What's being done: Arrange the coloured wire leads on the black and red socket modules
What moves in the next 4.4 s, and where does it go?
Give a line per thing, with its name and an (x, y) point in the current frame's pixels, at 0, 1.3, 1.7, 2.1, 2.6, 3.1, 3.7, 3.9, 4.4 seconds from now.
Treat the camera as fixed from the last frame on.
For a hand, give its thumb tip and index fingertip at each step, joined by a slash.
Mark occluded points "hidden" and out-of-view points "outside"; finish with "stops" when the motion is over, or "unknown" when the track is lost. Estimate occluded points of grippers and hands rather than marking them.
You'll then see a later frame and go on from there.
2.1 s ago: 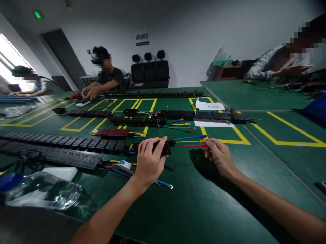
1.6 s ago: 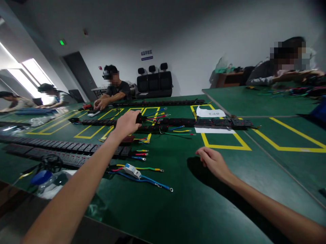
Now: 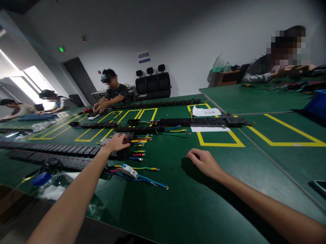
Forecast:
red socket module with coloured leads: (116, 146) (120, 143) (121, 140) (121, 140) (122, 137) (146, 141) (158, 152) (156, 153) (154, 152)
left hand: (129, 144)/(126, 139) (127, 146)/(128, 138) (126, 147)/(129, 139) (126, 148)/(130, 139) (127, 144)/(131, 137) (155, 147)/(159, 135) (171, 163)/(176, 151) (171, 164)/(176, 153) (168, 159)/(170, 148)
right hand: (189, 154)/(187, 159) (188, 154)/(187, 160) (188, 154)/(187, 160) (188, 155)/(187, 160) (188, 155)/(187, 160) (195, 146)/(190, 147) (188, 155)/(188, 157) (187, 156)/(187, 158) (191, 154)/(193, 151)

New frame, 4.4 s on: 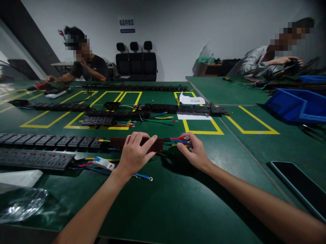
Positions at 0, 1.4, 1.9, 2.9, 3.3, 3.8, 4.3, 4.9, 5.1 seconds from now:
red socket module with coloured leads: (137, 144) (137, 145) (138, 145) (138, 148) (139, 149) stops
left hand: (152, 149)/(156, 137) (154, 150)/(156, 136) (154, 151)/(156, 136) (159, 153)/(158, 137) (160, 157)/(159, 142) stops
right hand: (178, 143)/(180, 140) (186, 135)/(185, 141) stops

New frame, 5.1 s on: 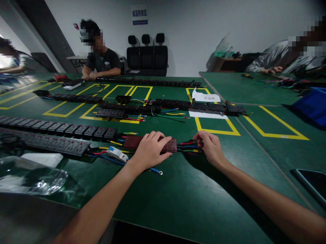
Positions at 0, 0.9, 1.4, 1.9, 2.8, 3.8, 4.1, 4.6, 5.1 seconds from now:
left hand: (170, 153)/(171, 138) (170, 154)/(171, 138) (162, 152)/(172, 141) (162, 150)/(167, 149) (163, 152)/(175, 148) (165, 153)/(177, 151) stops

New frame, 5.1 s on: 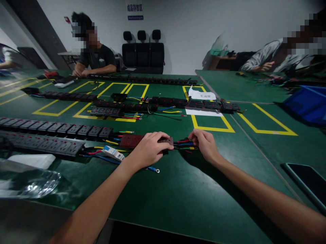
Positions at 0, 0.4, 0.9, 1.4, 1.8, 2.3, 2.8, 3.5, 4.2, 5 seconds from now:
red socket module with coloured leads: (147, 142) (147, 141) (147, 141) (147, 141) (147, 142) (147, 142) (147, 142) (147, 142) (143, 136) (141, 138)
left hand: (162, 151)/(173, 149) (160, 148)/(165, 144) (160, 147)/(161, 144) (160, 148)/(161, 149) (162, 152)/(164, 140) (161, 151)/(163, 138) (166, 152)/(166, 137) (162, 152)/(167, 137) (154, 144)/(163, 135) (163, 151)/(166, 134)
right hand: (193, 130)/(190, 140) (193, 130)/(190, 139) (193, 130)/(190, 139) (193, 130)/(189, 140) (193, 131)/(189, 140) (193, 130)/(189, 140) (192, 131)/(189, 141) (193, 131)/(189, 139) (186, 136)/(186, 140) (183, 139)/(183, 142)

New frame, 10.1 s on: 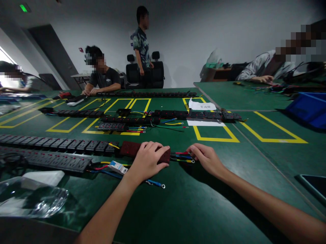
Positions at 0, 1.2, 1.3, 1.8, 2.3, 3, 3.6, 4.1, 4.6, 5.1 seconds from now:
right hand: (190, 147)/(188, 155) (190, 147)/(187, 154) (190, 147)/(187, 154) (190, 147)/(187, 155) (190, 147)/(188, 155) (191, 147)/(188, 154) (190, 147)/(187, 154) (190, 147)/(187, 155) (187, 152)/(186, 150) (189, 151)/(187, 153)

